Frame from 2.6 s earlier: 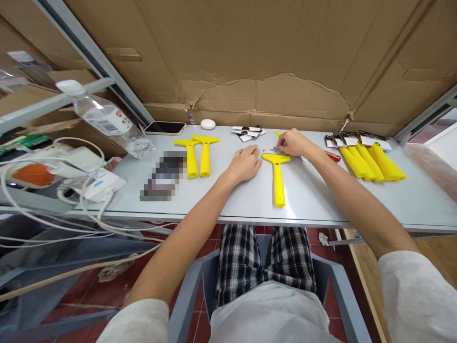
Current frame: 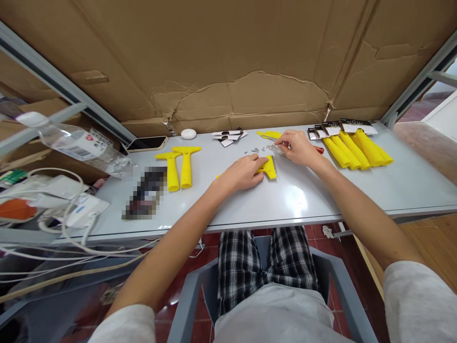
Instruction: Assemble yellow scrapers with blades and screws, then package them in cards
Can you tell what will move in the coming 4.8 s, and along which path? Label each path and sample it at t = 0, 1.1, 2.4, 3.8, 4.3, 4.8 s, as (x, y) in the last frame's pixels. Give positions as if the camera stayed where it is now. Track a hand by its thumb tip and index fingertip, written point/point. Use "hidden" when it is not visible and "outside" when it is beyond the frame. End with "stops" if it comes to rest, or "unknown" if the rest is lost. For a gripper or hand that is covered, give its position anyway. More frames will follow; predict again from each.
yellow scraper: (263, 169) (242, 170) (242, 171) (240, 169) (238, 166) (231, 163)
red-handled screwdriver: (315, 149) (315, 149) (315, 149) (294, 133) (284, 130) (294, 124)
small metal screw: (275, 143) (263, 153) (264, 154) (257, 149) (252, 146) (243, 140)
left hand: (261, 172)/(268, 162) (253, 168)/(254, 164) (254, 171)/(252, 164) (254, 165)/(247, 158) (249, 162)/(244, 155) (243, 159)/(237, 151)
right hand: (278, 146)/(273, 148) (262, 155)/(266, 154) (267, 156)/(266, 155) (293, 137)/(297, 128) (289, 145)/(287, 123) (303, 133)/(309, 119)

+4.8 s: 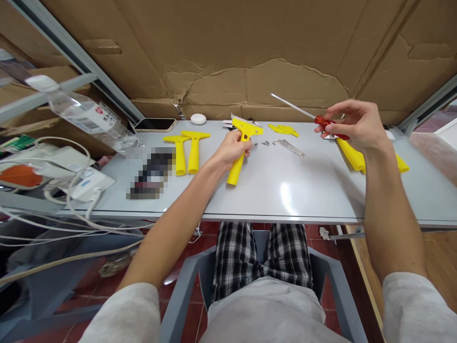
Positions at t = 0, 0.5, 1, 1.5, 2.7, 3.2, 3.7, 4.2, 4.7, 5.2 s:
red-handled screwdriver: (316, 119) (316, 123) (312, 124) (307, 125) (304, 123) stops
right hand: (322, 129)/(329, 116) (327, 119)/(338, 115) (322, 121)/(331, 118) (317, 134)/(333, 118) (316, 127)/(329, 110) (316, 122)/(328, 111) stops

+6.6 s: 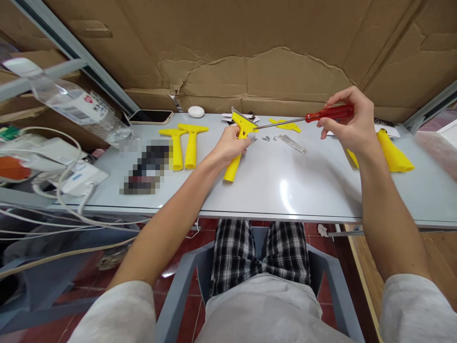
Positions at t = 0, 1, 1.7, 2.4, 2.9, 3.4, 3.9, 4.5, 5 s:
right hand: (310, 122)/(326, 109) (312, 122)/(327, 102) (315, 117)/(330, 104) (321, 114)/(328, 99) (316, 115)/(327, 102) (315, 114)/(328, 105) (316, 115)/(324, 105) (311, 123)/(326, 103) (312, 121)/(325, 104)

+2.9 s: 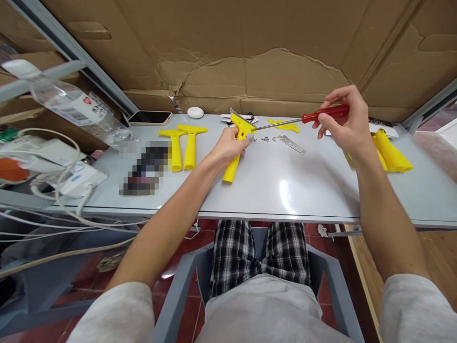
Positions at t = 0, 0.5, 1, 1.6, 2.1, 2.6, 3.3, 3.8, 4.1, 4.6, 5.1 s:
right hand: (315, 116)/(326, 103) (314, 115)/(326, 106) (315, 116)/(323, 106) (310, 124)/(325, 103) (311, 121)/(324, 105) (312, 118)/(322, 106) (308, 120)/(321, 110) (304, 129)/(311, 119) (302, 129)/(312, 121) (306, 123)/(315, 120) (308, 118)/(319, 116)

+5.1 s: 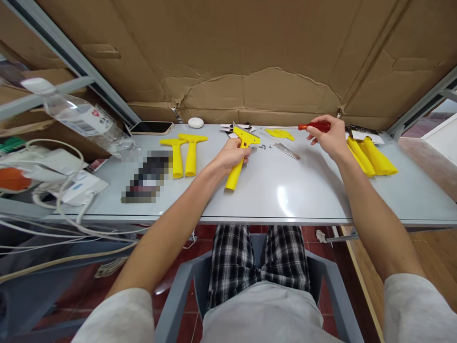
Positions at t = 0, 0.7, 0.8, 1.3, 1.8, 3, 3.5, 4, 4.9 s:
yellow scraper: (239, 160) (244, 162) (244, 162) (256, 170) (266, 178) (272, 174) stops
red-handled screwdriver: (298, 127) (293, 138) stops
left hand: (254, 156)/(247, 147) (260, 155)/(253, 150) (260, 156)/(253, 151) (273, 160)/(260, 141) (262, 155)/(257, 154) (250, 177)/(249, 164) (248, 177)/(248, 164) (248, 176)/(249, 165) (253, 175)/(257, 169)
right hand: (301, 127)/(311, 125) (298, 144)/(303, 140) (299, 144)/(302, 140) (274, 157)/(273, 149) (276, 161)/(272, 155) (280, 170)/(275, 163) (279, 171)/(275, 163) (279, 171)/(274, 164) (278, 172)/(272, 173)

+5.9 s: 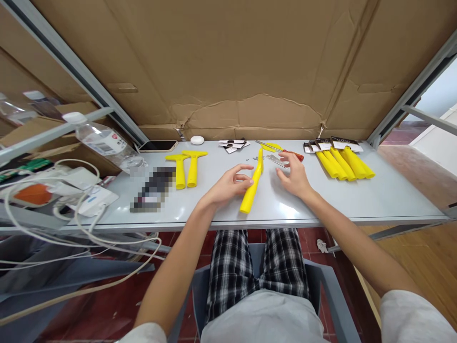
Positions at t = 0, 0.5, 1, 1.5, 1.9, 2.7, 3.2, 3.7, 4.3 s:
yellow scraper: (254, 181) (258, 194) (262, 190) (262, 185) stops
thin metal scraper blade: (277, 161) (277, 161) (277, 161) (277, 161) (277, 161) (266, 159) (267, 156) (256, 158) (255, 164)
left hand: (253, 182)/(254, 170) (267, 193)/(271, 185) (263, 185)/(268, 187) (260, 168)/(265, 169) (238, 172)/(239, 166) (239, 172)/(240, 166) (239, 169)/(240, 166) (250, 167)/(251, 158) (248, 171)/(251, 163)
right hand: (278, 169)/(275, 156) (271, 173)/(272, 171) (268, 165)/(263, 167) (280, 162)/(272, 159) (274, 175)/(268, 164) (266, 161)/(264, 161) (270, 157)/(269, 159) (269, 159)/(267, 162) (267, 164)/(266, 165)

